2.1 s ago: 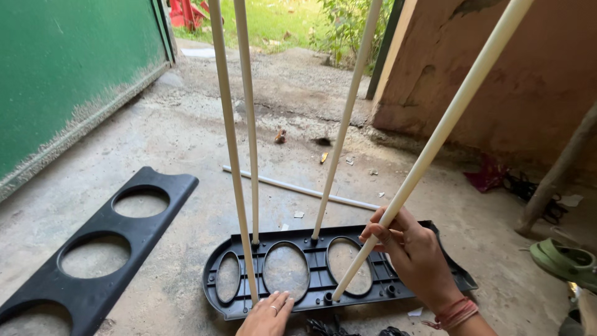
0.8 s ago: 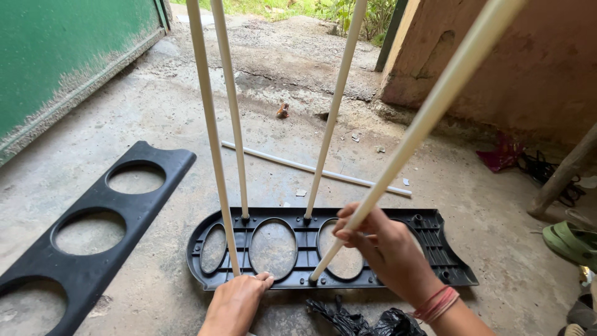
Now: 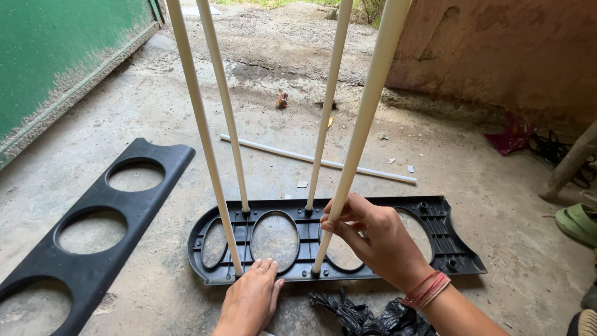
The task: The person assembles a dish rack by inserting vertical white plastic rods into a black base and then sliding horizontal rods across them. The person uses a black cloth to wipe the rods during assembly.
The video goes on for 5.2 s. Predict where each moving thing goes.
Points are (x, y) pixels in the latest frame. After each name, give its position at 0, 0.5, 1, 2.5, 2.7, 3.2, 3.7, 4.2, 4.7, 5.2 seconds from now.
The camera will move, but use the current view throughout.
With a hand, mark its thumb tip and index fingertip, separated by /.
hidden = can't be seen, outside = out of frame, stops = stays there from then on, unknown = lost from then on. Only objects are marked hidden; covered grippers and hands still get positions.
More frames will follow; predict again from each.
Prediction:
white plastic rod: (358, 140) (361, 144) (356, 164) (349, 172) (348, 172) (360, 172) (337, 174) (350, 171) (368, 171) (384, 170)
left hand: (280, 281)/(274, 261) (287, 275)/(268, 244) (295, 271)/(265, 239) unknown
right hand: (326, 227)/(326, 214) (328, 230)/(323, 216) (326, 230)/(326, 218) (329, 227)/(325, 214) (327, 229)/(325, 217) (330, 238)/(321, 229) (321, 241)/(316, 230) (324, 242)/(320, 232) (322, 241)/(314, 230) (324, 255)/(320, 248)

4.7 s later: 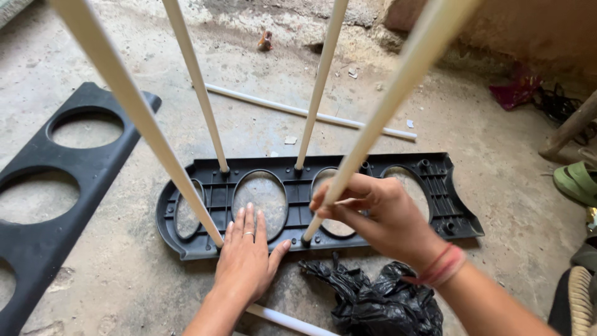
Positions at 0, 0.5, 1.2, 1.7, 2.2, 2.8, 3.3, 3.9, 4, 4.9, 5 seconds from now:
white plastic rod: (378, 122) (390, 122) (384, 130) (412, 113) stops
white plastic rod: (311, 115) (311, 115) (311, 115) (311, 115) (311, 115) (311, 115) (314, 103) (326, 67) (368, 55) (225, 212) (241, 213)
left hand: (288, 240)/(257, 208) (288, 239)/(256, 206) (287, 238)/(258, 208) (255, 262)/(230, 224) (253, 273)/(250, 266) (278, 224)/(267, 187) (285, 202)/(264, 165) (280, 202)/(264, 168) (279, 203)/(267, 171) outside outside
right hand: (318, 209)/(308, 196) (319, 222)/(314, 214) (317, 217)/(314, 204) (356, 285)/(359, 263) (371, 329)/(361, 281) (392, 163)/(395, 160) (392, 132)/(396, 113) (417, 120)/(419, 113) (426, 120)/(430, 112) (538, 220)/(541, 199) (507, 217)/(507, 200)

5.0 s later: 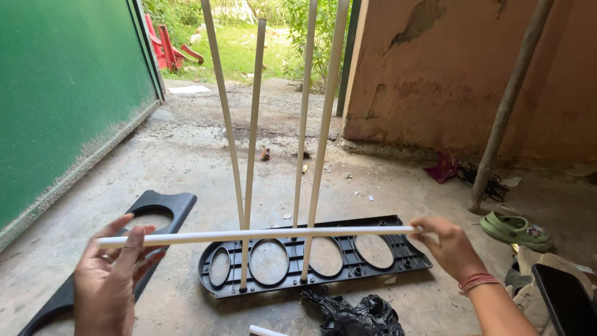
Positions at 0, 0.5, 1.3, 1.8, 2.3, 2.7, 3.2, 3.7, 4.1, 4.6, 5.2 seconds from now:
white plastic rod: (266, 233) (294, 232) (310, 269) (313, 268) (313, 254) (326, 253) (315, 261) (314, 255) (320, 254) (315, 257) (313, 266)
crumpled black plastic bag: (359, 316) (359, 316) (342, 262) (307, 267) (317, 256) (285, 256) (315, 262) (329, 262) (295, 263) (290, 268) (293, 272)
left hand: (136, 230)/(132, 222) (211, 248)/(181, 283) (253, 266)/(227, 295) (259, 252)/(255, 267) (226, 254)/(235, 244) (241, 260)/(246, 248) (232, 251)/(235, 254) (228, 244)/(227, 253) (234, 248)/(234, 253) (239, 240)/(234, 251) (235, 244)/(228, 268)
right hand: (413, 234)/(411, 224) (368, 264)/(372, 253) (339, 253)/(328, 243) (289, 281)/(288, 267) (305, 263)/(310, 250) (266, 267)/(265, 250) (278, 270)/(280, 255) (305, 264)/(303, 247) (279, 256)/(280, 256) (276, 262)/(270, 247) (264, 276)/(267, 265)

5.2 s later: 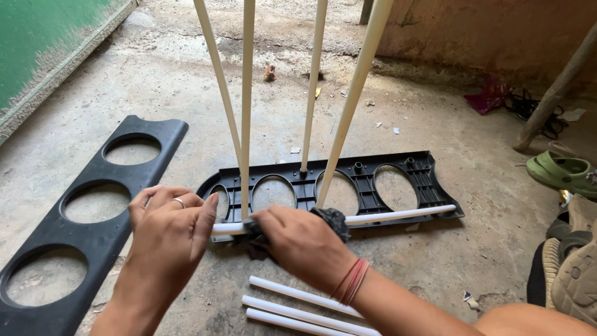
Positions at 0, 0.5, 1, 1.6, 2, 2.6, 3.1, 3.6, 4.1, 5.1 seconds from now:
white plastic rod: (322, 223) (320, 227) (327, 230) (335, 235) (331, 239) (349, 240) (337, 229) (337, 231) (349, 241) (327, 249)
crumpled black plastic bag: (297, 231) (334, 235) (337, 248) (310, 235) (279, 260) (302, 260) (352, 251) (338, 253) (305, 256) (321, 283)
left hand: (218, 202)/(213, 228) (219, 206)/(213, 234) (236, 213)/(232, 234) (246, 219)/(240, 244) (243, 224)/(239, 241) (261, 220)/(259, 251) (243, 195)/(236, 238) (242, 202)/(231, 250) (268, 219)/(259, 256) (229, 223)/(233, 254)
right hand: (259, 238)/(264, 225) (293, 238)/(308, 233) (304, 246)/(312, 237) (299, 218)/(289, 210) (228, 295)/(242, 220) (286, 257)/(292, 240) (314, 233)/(313, 235) (312, 212)/(325, 234) (278, 265)/(297, 260) (276, 275)/(295, 260)

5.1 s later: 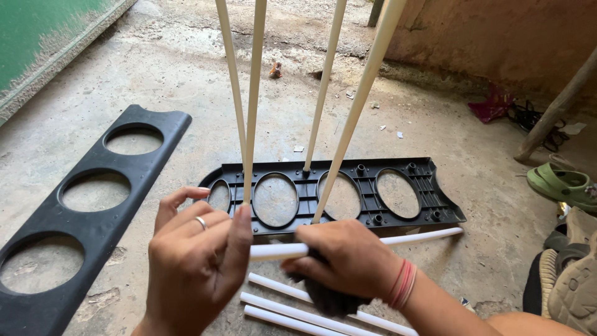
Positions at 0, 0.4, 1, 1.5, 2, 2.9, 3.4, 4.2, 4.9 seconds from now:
white plastic rod: (340, 246) (346, 254) (379, 151) outside (550, 86) hidden outside outside (493, 46)
crumpled black plastic bag: (331, 280) (299, 279) (397, 221) (529, 166) (483, 148) hidden outside (585, 42) (484, 111)
left hand: (244, 214)/(245, 246) (258, 227)/(257, 253) (198, 171)/(216, 187) (238, 191)/(241, 202) (277, 204)/(272, 217) unknown
right hand: (285, 270)/(304, 255) (269, 272)/(274, 261) (367, 171)/(362, 192) outside/(569, 95) (537, 42)/(504, 86) unknown

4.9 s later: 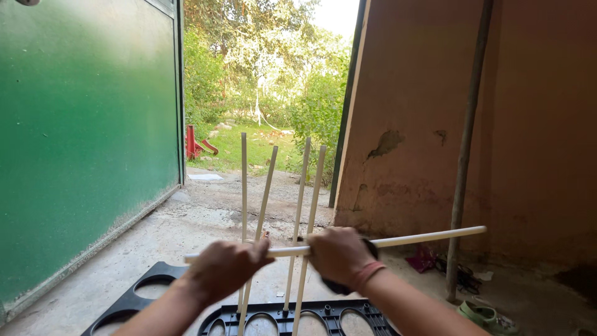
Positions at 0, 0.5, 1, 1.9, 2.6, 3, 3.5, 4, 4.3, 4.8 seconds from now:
white plastic rod: (336, 247) (316, 260) (316, 257) (324, 264) (330, 266) (315, 269) (296, 271) (295, 269) (283, 264) (311, 243)
crumpled black plastic bag: (345, 266) (378, 278) (373, 276) (351, 286) (375, 288) (382, 288) (395, 288) (415, 283) (440, 281) (364, 259)
left hand: (271, 261)/(261, 242) (251, 269)/(234, 266) (246, 263)/(229, 258) (254, 270)/(238, 258) (257, 272)/(244, 260) (238, 275)/(220, 270) (207, 279)/(192, 270) (198, 276)/(187, 268) (182, 275)/(172, 264) (228, 251)/(216, 240)
right hand: (308, 246)/(320, 257) (339, 257)/(349, 261) (334, 253)/(342, 257) (309, 265)/(325, 276) (338, 269)/(350, 275) (347, 271)/(358, 275) (356, 269)/(369, 276) (377, 261)/(388, 268) (389, 256)/(404, 267) (322, 241)/(338, 254)

